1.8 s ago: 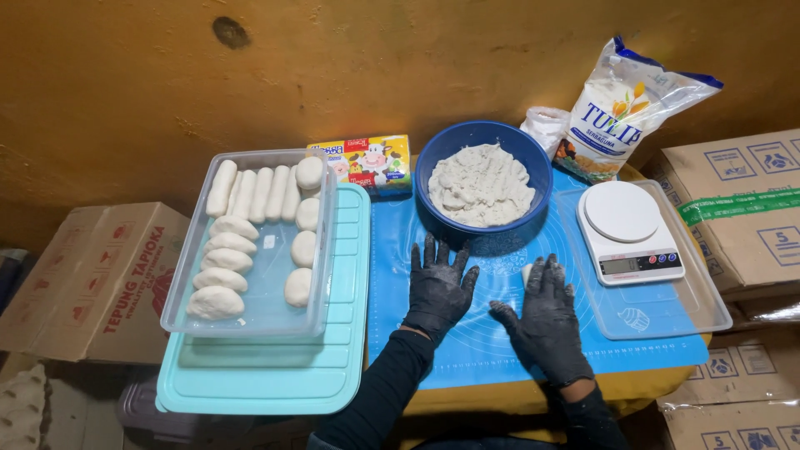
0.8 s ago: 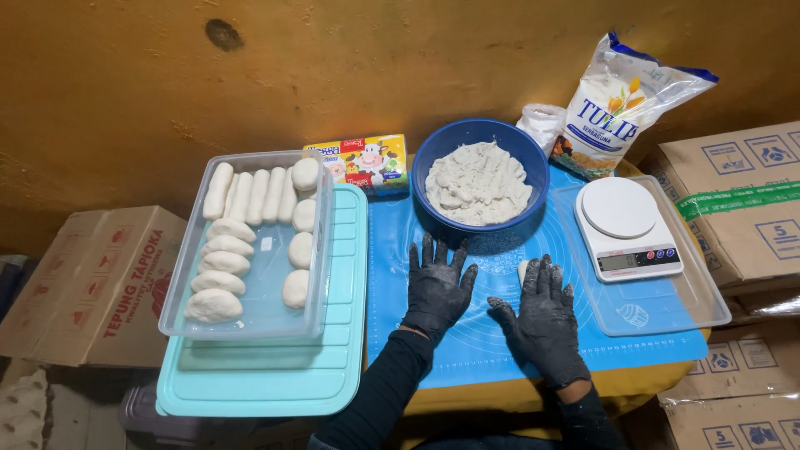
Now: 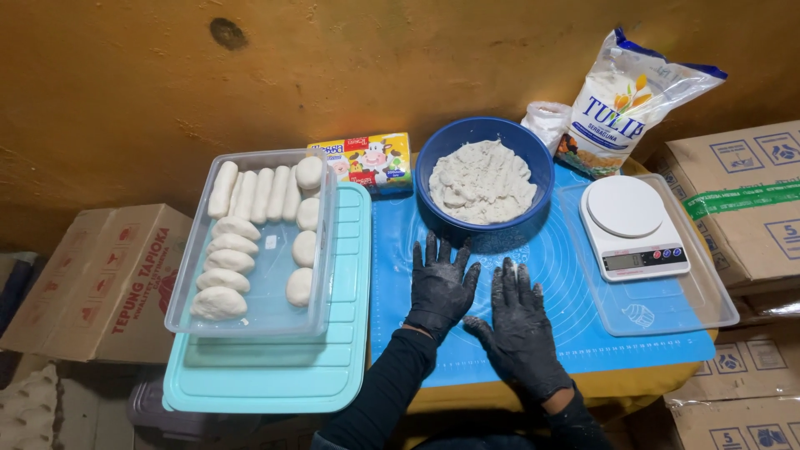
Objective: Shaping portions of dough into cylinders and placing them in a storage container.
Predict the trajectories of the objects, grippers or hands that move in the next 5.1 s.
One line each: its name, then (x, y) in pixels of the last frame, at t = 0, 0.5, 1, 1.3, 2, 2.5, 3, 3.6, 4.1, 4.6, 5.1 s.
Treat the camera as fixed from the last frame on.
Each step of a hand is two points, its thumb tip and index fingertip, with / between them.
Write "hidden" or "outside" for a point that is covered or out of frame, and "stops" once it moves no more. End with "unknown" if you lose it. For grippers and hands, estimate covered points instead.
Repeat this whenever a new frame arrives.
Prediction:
white dough cylinder: (520, 280) (514, 283) (513, 288) (498, 285) (507, 284) (514, 284) (526, 285) (529, 288) (529, 288) hidden hidden
right hand: (467, 319)/(499, 266) (469, 319)/(495, 269) (500, 312)/(532, 262) (451, 331)/(480, 274) (468, 321)/(497, 268) (492, 304)/(526, 257) (506, 312)/(539, 262) (512, 286)/(517, 249) (543, 273)/(551, 239) (467, 288)/(495, 243) (505, 273)/(540, 234)

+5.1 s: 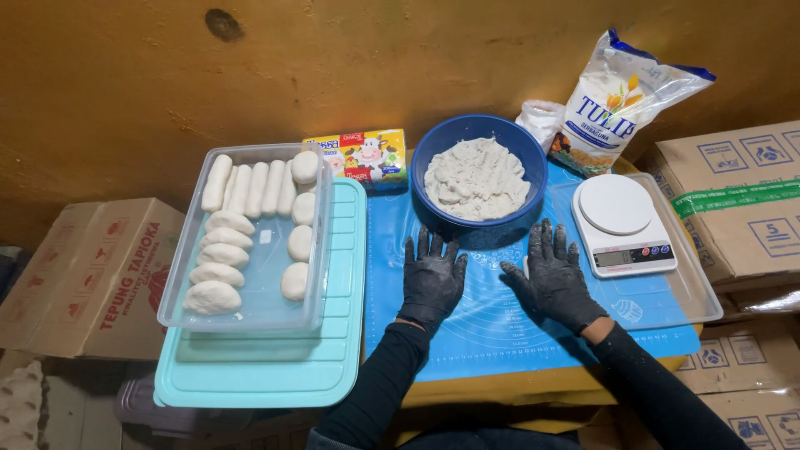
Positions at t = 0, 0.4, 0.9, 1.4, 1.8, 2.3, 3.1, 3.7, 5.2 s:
white dough cylinder: hidden hidden hidden hidden (520, 272) (521, 275) (491, 257) stops
left hand: (468, 256)/(458, 240) (467, 255)/(458, 239) (468, 256)/(458, 240) (468, 256)/(457, 240) (468, 257)/(457, 241) (488, 268)/(481, 240) (471, 267)/(466, 244) (476, 267)/(464, 253) (473, 253)/(459, 242)
right hand: (497, 269)/(532, 231) (469, 275)/(498, 234) (461, 277)/(494, 232) (473, 275)/(510, 229) (506, 272)/(535, 238) (508, 283)/(528, 275) (505, 264)/(504, 241) (512, 253)/(516, 237) (509, 247)/(517, 249)

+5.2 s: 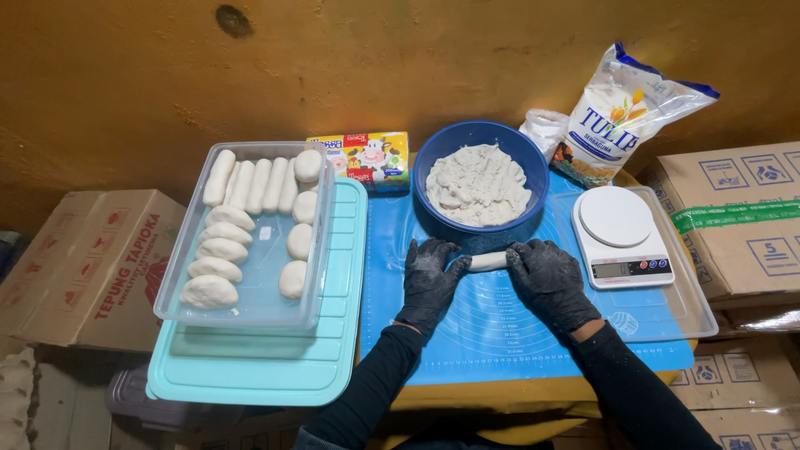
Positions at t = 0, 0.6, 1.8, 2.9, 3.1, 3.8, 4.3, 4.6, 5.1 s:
white dough cylinder: (488, 261) (489, 262) (492, 260) (494, 260) (494, 261) (495, 260) (497, 260) (501, 250) (500, 253)
left hand: (471, 259)/(459, 247) (470, 259)/(462, 248) (478, 268)/(474, 246) (480, 271)/(478, 253) (479, 270)/(476, 253) (484, 282)/(474, 252) (490, 269)/(479, 250) (493, 260)/(484, 241) (488, 268)/(481, 244)
right hand: (508, 254)/(516, 256) (510, 252)/(518, 253) (515, 255)/(516, 248) (520, 253)/(520, 248) (521, 251)/(521, 245) (528, 246)/(527, 241) (506, 269)/(504, 251) (516, 265)/(510, 242) (524, 261)/(519, 236)

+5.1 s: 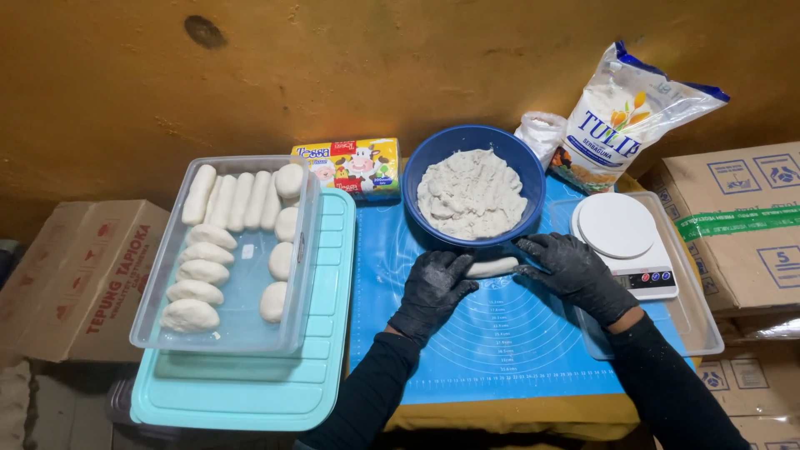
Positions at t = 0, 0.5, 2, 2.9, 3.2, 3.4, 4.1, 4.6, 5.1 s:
left hand: (479, 282)/(472, 257) (476, 284)/(468, 260) (473, 276)/(465, 263) (442, 250)/(441, 243) (452, 252)/(448, 250) (465, 264)/(459, 259) (462, 263)/(455, 261) (466, 264)/(459, 259) (470, 269)/(462, 265)
right hand: (518, 272)/(513, 246) (515, 270)/(507, 246) (512, 275)/(513, 258) (458, 311)/(491, 259) (487, 288)/(498, 257) (533, 261)/(540, 249) (529, 255)/(529, 245) (515, 268)/(512, 249) (511, 264)/(509, 252)

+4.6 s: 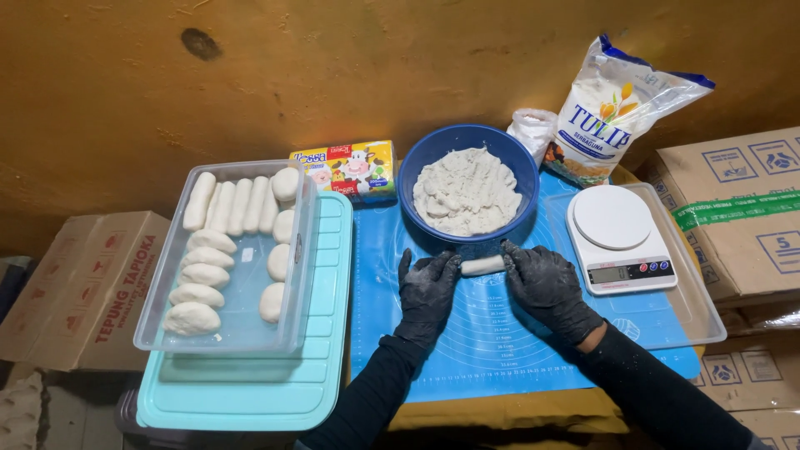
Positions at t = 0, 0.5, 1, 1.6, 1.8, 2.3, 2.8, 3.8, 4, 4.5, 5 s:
white dough cylinder: (482, 265) (483, 266) (475, 267) (484, 291) (481, 296) (606, 199) (606, 205) (614, 214) (614, 214) (604, 206) (528, 232)
left hand: (463, 261)/(456, 256) (468, 266)/(461, 263) (478, 275)/(462, 264) (480, 286)/(477, 265) (449, 256)/(450, 248) (444, 252)/(444, 252) stops
right hand: (513, 263)/(509, 245) (509, 259)/(507, 247) (491, 271)/(491, 251) (482, 301)/(479, 271) (483, 306)/(485, 287) (600, 207)/(612, 188) (597, 213)/(620, 191) (750, 195)/(722, 193) (730, 193)/(707, 191) (602, 219)/(615, 191) (538, 242)/(535, 215)

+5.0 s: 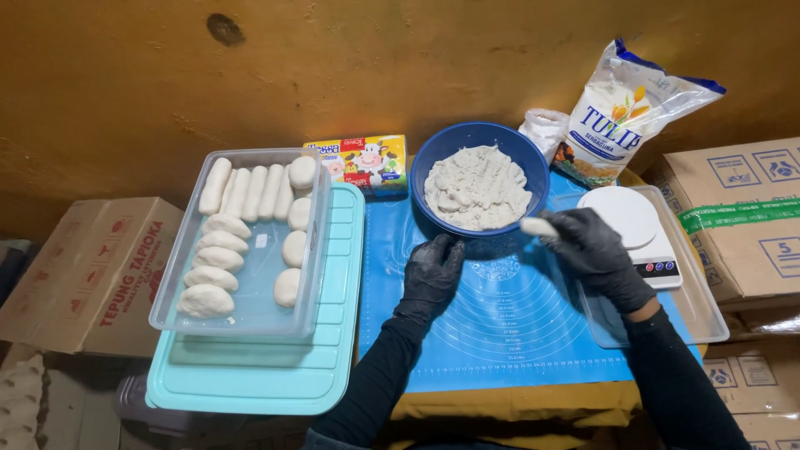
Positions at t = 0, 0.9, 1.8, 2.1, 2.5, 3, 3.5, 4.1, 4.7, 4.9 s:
white dough cylinder: (540, 228) (491, 263) (497, 262) (496, 261) (504, 261) (501, 260) (505, 262) (502, 260) (490, 262) (506, 273)
left hand: (461, 245)/(455, 248) (486, 272)/(475, 259) (492, 271)/(481, 256) (487, 268)/(478, 256) (485, 270)/(472, 256) (482, 260)/(471, 258) (475, 253)/(466, 255) (496, 272)/(485, 252) (463, 248)/(464, 243) (463, 248)/(465, 243)
right hand: (550, 238)/(548, 212) (496, 277)/(492, 252) (515, 271)/(506, 246) (515, 268)/(508, 254) (532, 273)/(532, 254) (521, 266)/(517, 243) (537, 260)/(530, 237) (514, 270)/(514, 238) (466, 317)/(496, 252) (466, 325)/(495, 267)

